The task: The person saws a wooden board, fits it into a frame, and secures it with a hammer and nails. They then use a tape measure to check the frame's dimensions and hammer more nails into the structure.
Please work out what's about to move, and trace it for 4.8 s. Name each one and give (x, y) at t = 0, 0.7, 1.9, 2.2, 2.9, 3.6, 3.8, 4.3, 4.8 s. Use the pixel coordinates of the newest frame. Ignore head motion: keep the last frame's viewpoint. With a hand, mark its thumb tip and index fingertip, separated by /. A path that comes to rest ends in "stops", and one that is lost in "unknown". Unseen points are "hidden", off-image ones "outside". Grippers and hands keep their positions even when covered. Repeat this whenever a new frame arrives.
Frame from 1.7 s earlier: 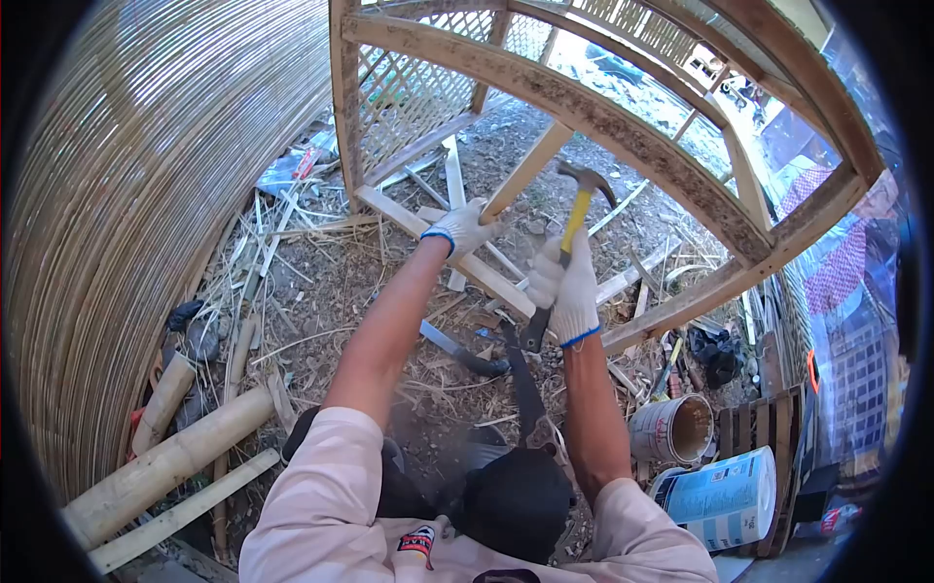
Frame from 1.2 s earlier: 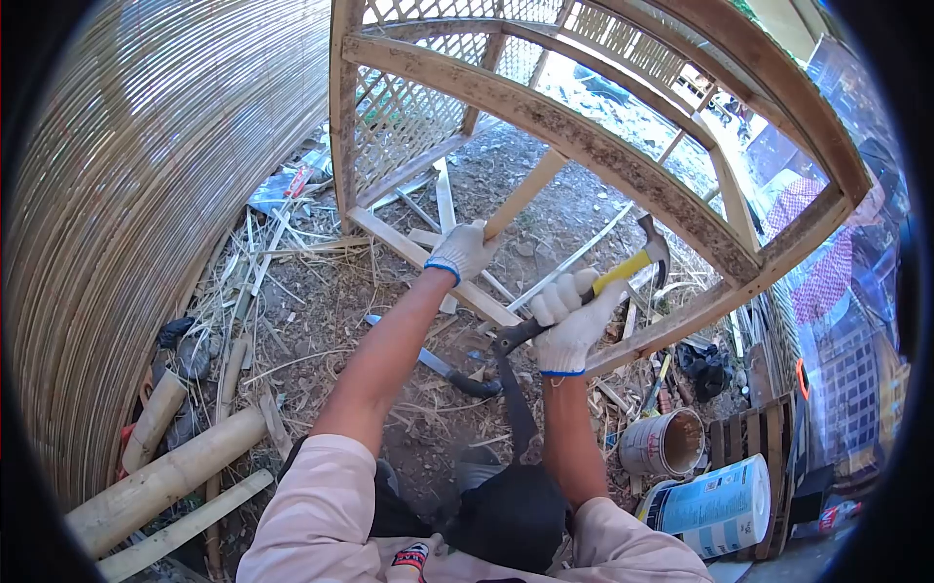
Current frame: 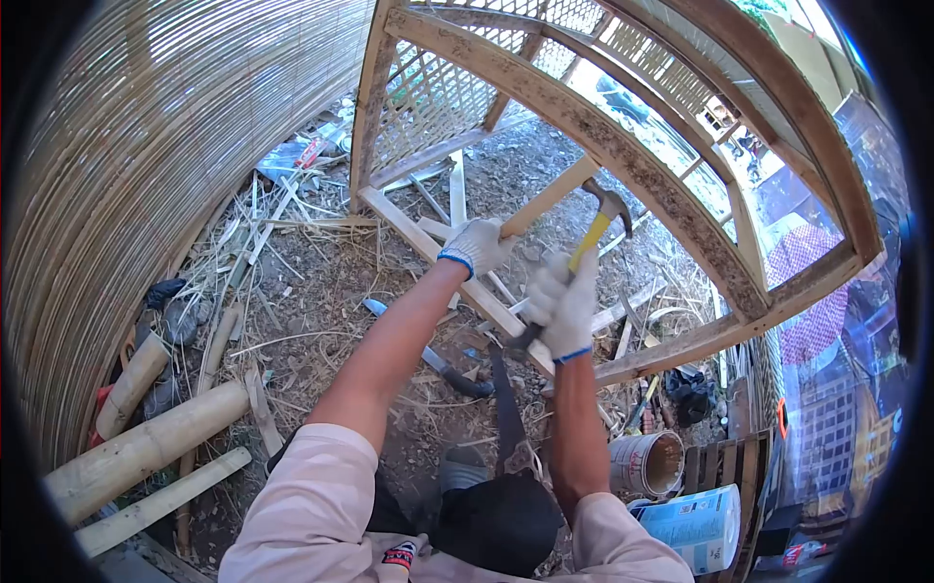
claw hammer with yellow and black handle: (582, 251) (607, 275) (619, 271) (588, 274) (507, 395) (547, 356) (562, 341) (606, 292) (604, 233)
short pale wooden board: (531, 210) (530, 212) (530, 207) (528, 207) (508, 216) (508, 216) (508, 216) (508, 216) (507, 205)
left hand: (513, 239)/(501, 234) (513, 241)/(498, 235) (511, 237)/(497, 234) (512, 240)/(496, 232) (326, 420)/(441, 307) outside/(561, 552) (641, 558)/(637, 480) (518, 243)/(498, 189) (524, 225)/(510, 216)
right hand: (593, 243)/(570, 284) (627, 265)/(600, 294) (636, 267)/(602, 290) (599, 270)/(573, 304) (510, 417)/(510, 414) (504, 436)/(505, 431) (522, 398)/(524, 384) (597, 331)/(608, 314) (613, 262)/(622, 251)

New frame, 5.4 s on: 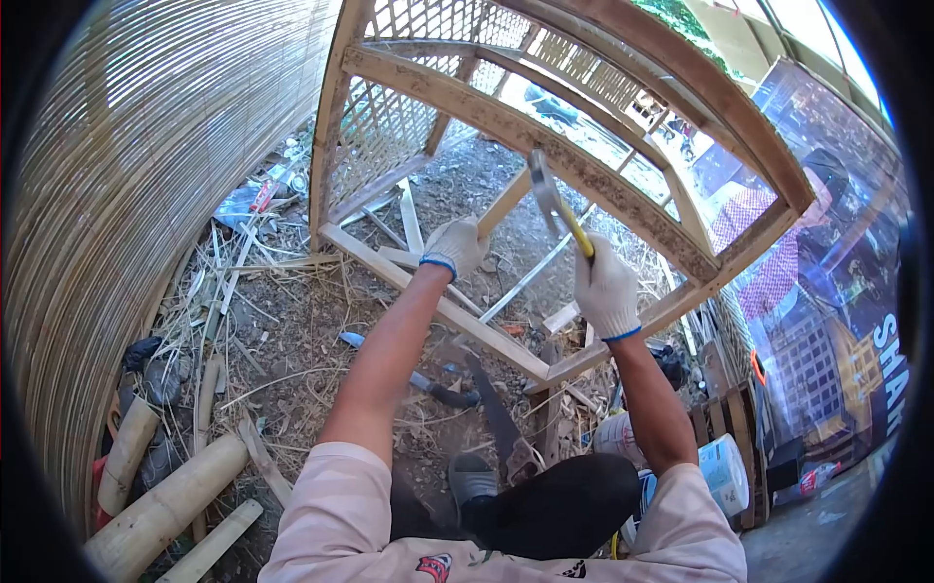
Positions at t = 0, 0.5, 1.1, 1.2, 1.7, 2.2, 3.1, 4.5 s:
claw hammer with yellow and black handle: (578, 236) (567, 231) (590, 235) (571, 260) (587, 282) (529, 237) (535, 241) (550, 236)
short pale wooden board: (492, 216) (493, 217) (508, 215) (514, 214) (513, 212) (506, 214) (494, 209) (464, 230)
left hand: (485, 233)/(474, 230) (485, 237)/(475, 233) (480, 244)/(469, 240) (480, 245)/(469, 240) (476, 247)/(463, 243) (474, 247)/(458, 244) (477, 242)/(455, 245) (451, 249)/(436, 248)
right hand: (577, 247)/(587, 243) (572, 254)/(582, 248) (587, 243)/(564, 246) (571, 271)/(544, 269) (565, 282)/(551, 283) (511, 251)/(501, 275) (512, 255)/(503, 271) (543, 248)/(536, 271)

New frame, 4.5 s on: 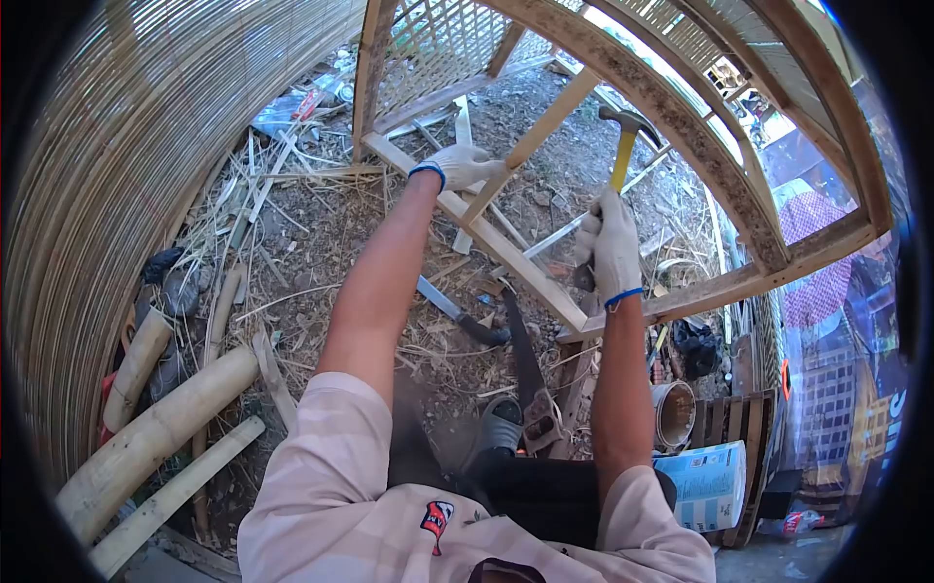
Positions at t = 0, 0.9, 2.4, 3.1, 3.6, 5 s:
claw hammer with yellow and black handle: (619, 175) (586, 175) (600, 165) (615, 183) (613, 139) (619, 331)
short pale wooden board: (521, 150) (513, 153) (513, 153) (513, 153) (513, 153) (546, 128)
left hand: (504, 171)/(488, 168) (436, 207)/(418, 200) (409, 193)/(398, 194) (401, 196)/(388, 193) (403, 193)/(388, 191) (546, 142)/(543, 138)
right hand: (609, 187)/(597, 211) (571, 190)/(556, 204) (593, 189)/(604, 192) (614, 190)/(628, 193) (610, 164)/(630, 175) (622, 350)/(625, 354)

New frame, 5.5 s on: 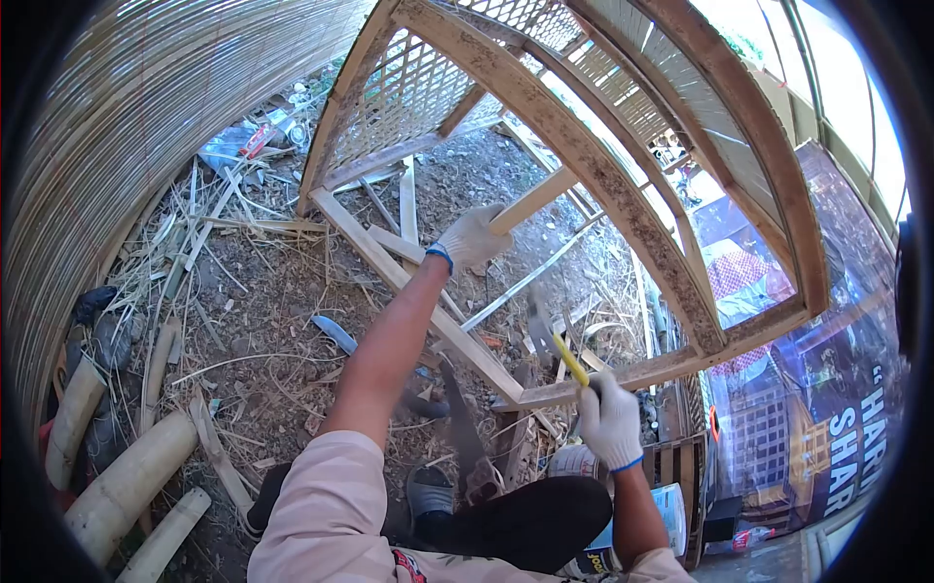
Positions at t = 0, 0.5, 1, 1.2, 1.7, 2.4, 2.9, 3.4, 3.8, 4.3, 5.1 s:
claw hammer with yellow and black handle: (578, 372) (588, 248) (615, 256) (608, 219) (400, 220) (381, 225) (425, 266) (399, 219) (383, 282) (432, 319) (495, 378)
short pale wooden board: (509, 217) (507, 218) (512, 218) (494, 236) stops
left hand: (508, 240)/(503, 234) (508, 237)/(505, 230) (507, 235)/(502, 226) (492, 244)/(461, 231) (533, 374)/(525, 374) (504, 363)/(501, 370) (504, 381)/(499, 385) (500, 392)/(494, 394) (499, 393)/(492, 399) (495, 405)/(490, 407) (429, 362)/(436, 377)
right hand: (583, 389)/(588, 386) (585, 273)/(595, 276) (607, 283)/(611, 290) (603, 277)/(596, 260) (409, 247)/(398, 221) (397, 255)/(382, 241) (435, 273)/(421, 269) (416, 260)/(398, 246) (428, 308)/(387, 289) (470, 326)/(429, 320) (523, 407)/(516, 382)

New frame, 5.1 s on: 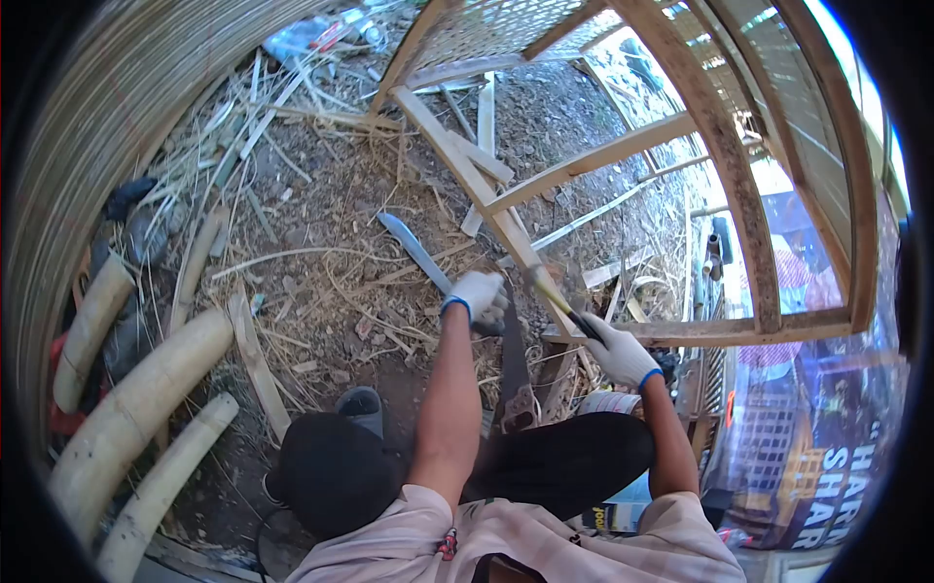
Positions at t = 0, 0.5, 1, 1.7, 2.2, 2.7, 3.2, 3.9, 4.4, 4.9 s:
claw hammer with yellow and black handle: (562, 305) (545, 343) (542, 319) (509, 257) (456, 324) stops
short pale wooden board: (587, 162) (605, 149) (590, 144) (585, 140) (585, 141) (590, 160) stops
orange and black tape measure: hidden hidden hidden hidden hidden hidden (524, 447) hidden hidden (626, 366)
left hand: (500, 277)/(502, 294) (627, 178)/(613, 149) (608, 159)/(599, 151) (607, 159)/(595, 154) (603, 165)/(585, 157) (437, 279)/(425, 263) (407, 325)/(392, 307) (456, 357)/(439, 339) (536, 345)/(526, 327) (634, 361)/(639, 344)
right hand: (590, 340)/(586, 313) (588, 370)/(579, 353) (580, 344)/(575, 340) (505, 282)/(491, 296) (448, 372)/(448, 378) (459, 365)/(450, 369) (490, 385)/(481, 381) (482, 457)/(491, 443) (498, 447)/(495, 444) (659, 373)/(653, 349)

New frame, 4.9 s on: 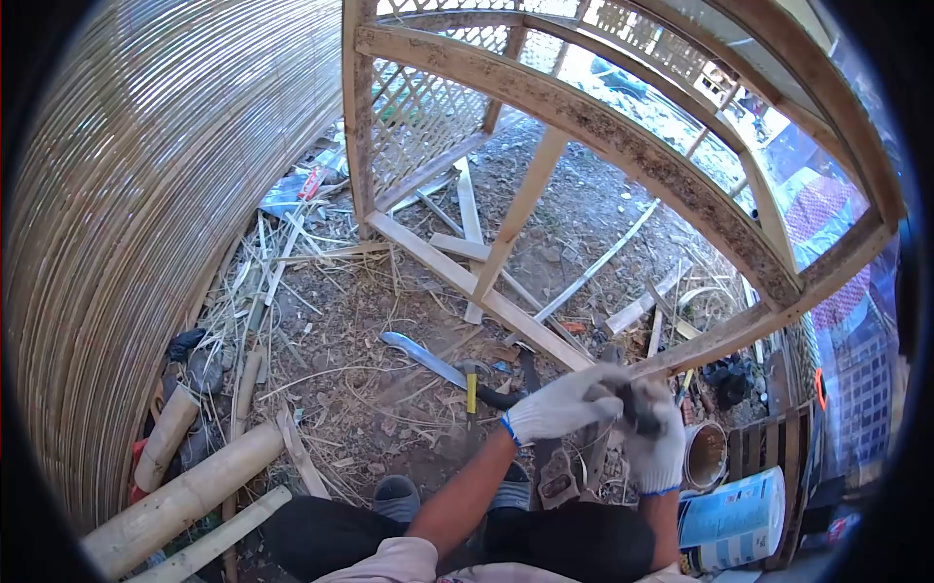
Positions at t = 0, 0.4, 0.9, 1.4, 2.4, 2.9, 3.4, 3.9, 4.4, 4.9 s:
orange and black tape measure: (636, 408) (645, 327) (630, 345) (620, 349) (625, 348) (635, 393) (703, 522) (711, 452) (738, 374) (734, 381)
left hand: (615, 406)/(626, 384) (614, 331)/(616, 295) (603, 327)/(616, 321) (592, 327)/(598, 321) (601, 331)/(602, 331) (510, 287)/(521, 292) (404, 293)/(418, 297) (461, 155)/(480, 156) (458, 105)/(480, 111) (456, 99)/(477, 106)
right hand: (660, 408)/(649, 383) (645, 333)/(650, 287) (608, 367)/(635, 307) (624, 327)/(603, 336) (596, 365)/(608, 323) (612, 413)/(626, 376) (706, 521)/(711, 515) (713, 442)/(713, 448) (733, 364)/(736, 375) (730, 371)/(732, 379)

